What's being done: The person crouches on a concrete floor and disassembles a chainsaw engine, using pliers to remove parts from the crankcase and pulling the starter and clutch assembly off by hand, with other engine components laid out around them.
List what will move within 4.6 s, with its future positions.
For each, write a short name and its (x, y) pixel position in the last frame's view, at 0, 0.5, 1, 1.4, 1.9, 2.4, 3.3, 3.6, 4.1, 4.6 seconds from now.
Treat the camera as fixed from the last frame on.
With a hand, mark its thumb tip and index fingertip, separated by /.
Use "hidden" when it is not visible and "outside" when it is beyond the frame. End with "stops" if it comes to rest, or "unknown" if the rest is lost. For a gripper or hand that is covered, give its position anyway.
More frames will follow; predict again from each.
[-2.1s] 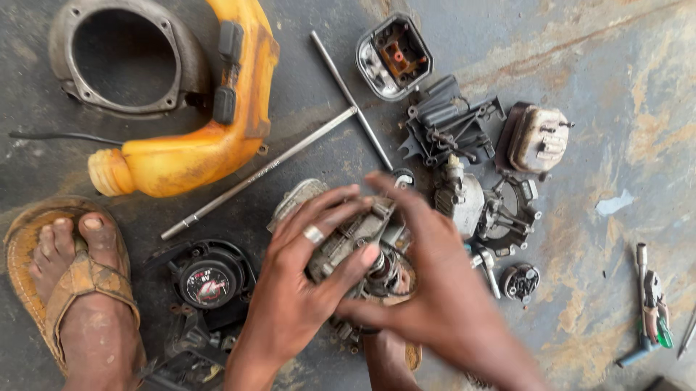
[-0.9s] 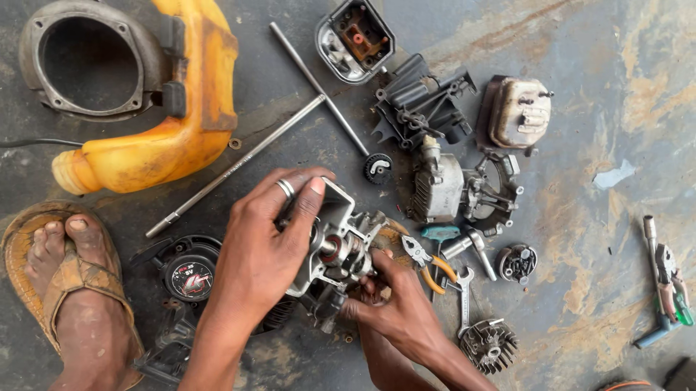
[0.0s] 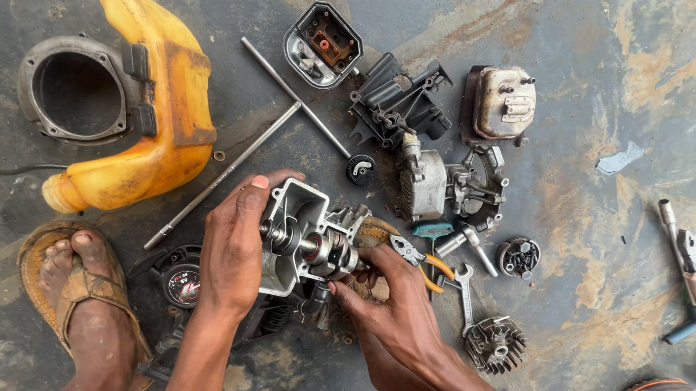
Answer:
aluminium engine crankcase block: (302, 241) (283, 232) (276, 230) (284, 229) (275, 226) stops
crankshaft assembly with timing belt: (318, 248) (314, 255) (315, 247) (313, 247) (317, 240) (316, 246) (323, 236) (324, 238) (338, 230) (321, 247)
left hand: (255, 178)/(298, 183) (231, 173)/(283, 177) (236, 167)/(284, 178) (234, 163)/(285, 173) (197, 162)/(284, 172) (204, 158)/(284, 169) (208, 156)/(283, 169) (209, 157)/(285, 170) (208, 157)/(286, 170) (201, 159)/(286, 170)
right hand: (335, 289)/(357, 264) (330, 293)/(334, 241) (338, 283)/(323, 232) (334, 280)/(328, 226) (332, 273)/(325, 225) (332, 274)/(323, 219) (328, 276)/(330, 223) (335, 277)/(335, 225) (333, 266)/(347, 226) (334, 274)/(328, 233)

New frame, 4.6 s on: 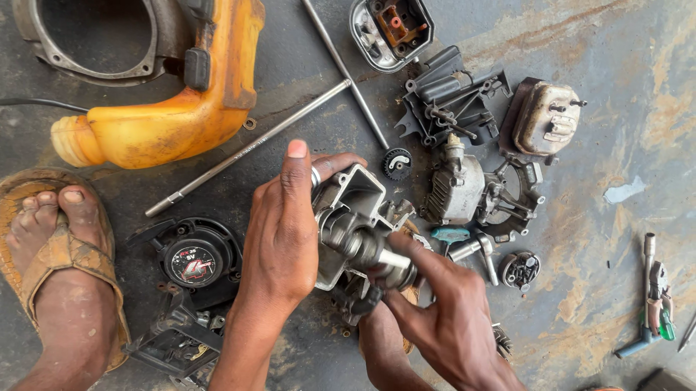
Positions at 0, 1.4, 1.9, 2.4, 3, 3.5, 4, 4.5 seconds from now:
crankshaft assembly with timing belt: (372, 252) (390, 244) (378, 276) (397, 244) (378, 287) (381, 288) (405, 251) (388, 290)
left hand: (289, 142)/(359, 165) (281, 142)/(353, 166) (279, 142)/(354, 167) (285, 144)/(354, 168) (285, 142)/(356, 166) (302, 151)/(353, 174) stops
right hand: (385, 283)/(382, 237) (382, 280)/(388, 239) (388, 296)/(389, 256) (387, 280)/(396, 243) (392, 308)/(399, 266) (404, 300)/(412, 267) (401, 286)/(405, 258) (394, 306)/(409, 274)

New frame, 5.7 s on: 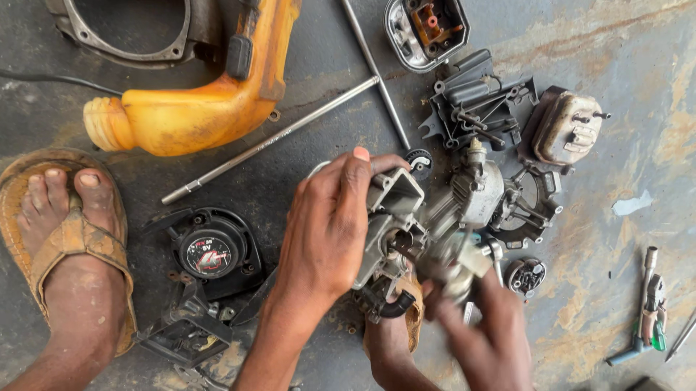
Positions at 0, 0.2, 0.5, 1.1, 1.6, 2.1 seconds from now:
crankshaft assembly with timing belt: (446, 258) (443, 261) (426, 278) (421, 289) (545, 283) (546, 291)
right hand: (434, 302)/(445, 277) (428, 291)/(437, 265) (432, 305)/(440, 280) (428, 311)/(441, 282) (526, 327)/(539, 286) (523, 316)/(537, 293)

